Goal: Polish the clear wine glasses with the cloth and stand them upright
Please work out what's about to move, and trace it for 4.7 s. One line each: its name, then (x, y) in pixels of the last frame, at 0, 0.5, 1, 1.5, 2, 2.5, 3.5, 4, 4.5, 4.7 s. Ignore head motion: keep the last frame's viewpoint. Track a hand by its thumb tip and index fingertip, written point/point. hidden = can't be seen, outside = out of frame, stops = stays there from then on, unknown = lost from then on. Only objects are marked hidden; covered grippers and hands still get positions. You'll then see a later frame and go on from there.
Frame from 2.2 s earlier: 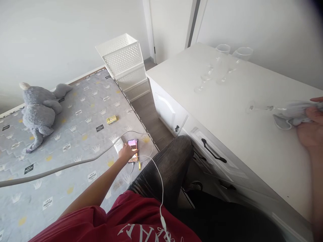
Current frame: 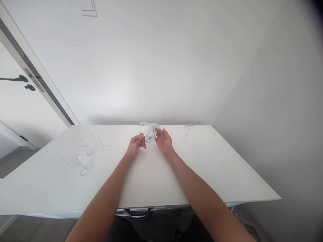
light grey cloth: (153, 131) (156, 138) (155, 137) (156, 136) (151, 137) (160, 137) (158, 134) (149, 139) (150, 140) (153, 146)
clear wine glass: (145, 132) (149, 133) (152, 137) (154, 137) (149, 134) (154, 136) (158, 130) (141, 134) (138, 134) (140, 134)
left hand: (143, 136)/(145, 142) (146, 138)/(146, 145) (151, 142)/(148, 149) (152, 144)/(149, 148) (151, 142)/(148, 148) (150, 141)/(147, 150) (149, 136)/(150, 138) (143, 133)/(145, 131) (143, 136)/(140, 128) (144, 139)/(142, 129)
right hand: (162, 129)/(157, 128) (160, 130)/(151, 126) (154, 133)/(153, 127) (150, 135)/(157, 128) (153, 133)/(145, 134) (165, 128)/(150, 130) (155, 131)/(154, 134) (144, 139)/(148, 143) (153, 131)/(149, 133) (149, 134)/(148, 139)

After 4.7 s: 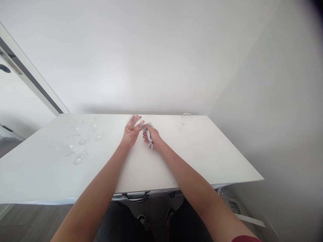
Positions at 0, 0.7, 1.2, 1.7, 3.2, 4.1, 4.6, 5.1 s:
light grey cloth: (149, 135) (150, 134) (149, 128) (147, 133) (144, 132) (141, 134) (145, 136) hidden
clear wine glass: (136, 122) (137, 123) (136, 122) (134, 121) (132, 120) (136, 122) (146, 124) (156, 122)
left hand: (140, 127)/(138, 117) (138, 128)/(138, 118) (139, 127)/(138, 117) (133, 124)/(136, 117) (132, 121)/(133, 116) (139, 124)/(134, 114) (147, 129)/(140, 115) (142, 124)/(143, 121)
right hand: (145, 123)/(144, 128) (150, 122)/(149, 129) (151, 119)/(150, 124) (149, 118)/(144, 127) (144, 123)/(141, 127) (140, 138)/(135, 137) (144, 143)/(144, 140) unknown

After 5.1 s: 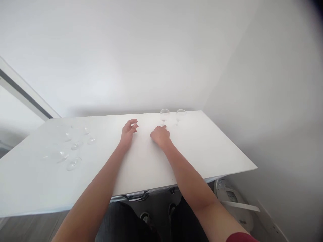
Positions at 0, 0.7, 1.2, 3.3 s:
clear wine glass: (152, 121) (166, 119) stops
left hand: (137, 123)/(138, 120) (116, 147)/(119, 156) (87, 178)/(89, 184) (91, 176)/(94, 184)

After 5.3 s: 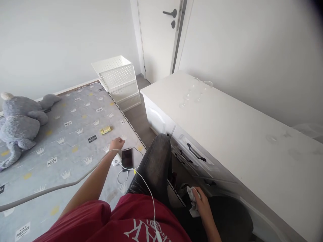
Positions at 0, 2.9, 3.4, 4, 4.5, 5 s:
light grey cloth: (193, 201) hidden (245, 145) (238, 141) (237, 145) (236, 145)
clear wine glass: (189, 96) (188, 106) (207, 142) (226, 133) (228, 134) (227, 136)
left hand: (123, 140)/(122, 141) (195, 109)/(192, 103) (198, 144)/(204, 132) (218, 129)/(230, 126) (221, 133)/(223, 131) (224, 133)/(222, 130)

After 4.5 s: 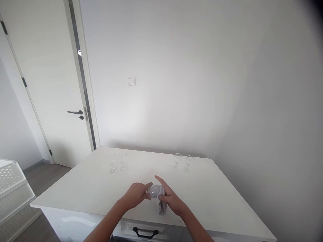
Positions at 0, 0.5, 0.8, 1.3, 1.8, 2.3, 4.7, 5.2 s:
light grey cloth: (161, 200) (161, 199) (159, 186) (159, 185) (158, 189) (164, 179) hidden (152, 185)
clear wine glass: (154, 191) (156, 193) (155, 185) (156, 183) (155, 186) (157, 179) (150, 177) (151, 178)
left hand: (150, 194)/(151, 190) (152, 192)/(151, 189) (151, 182)/(145, 193) (151, 186)/(151, 183) (150, 188)/(152, 185) (150, 184)/(150, 184) (147, 180)/(147, 189) (150, 182)/(144, 190)
right hand: (158, 195)/(155, 175) (160, 186)/(158, 179) (156, 189)/(155, 176) (158, 185)/(157, 175) (157, 189)/(156, 179) (168, 176)/(165, 176) unknown

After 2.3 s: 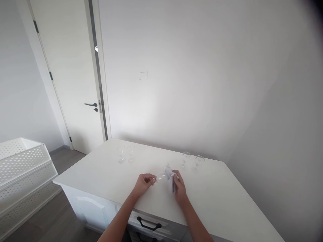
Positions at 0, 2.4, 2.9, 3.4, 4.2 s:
light grey cloth: (171, 177) hidden (157, 181) (155, 182) (163, 172)
clear wine glass: (164, 175) (156, 172) (157, 173) (149, 173) (149, 170)
left hand: (156, 179)/(156, 179) (153, 175)/(153, 184) (156, 178)/(149, 184) (145, 169)/(148, 164) (148, 170)/(146, 162)

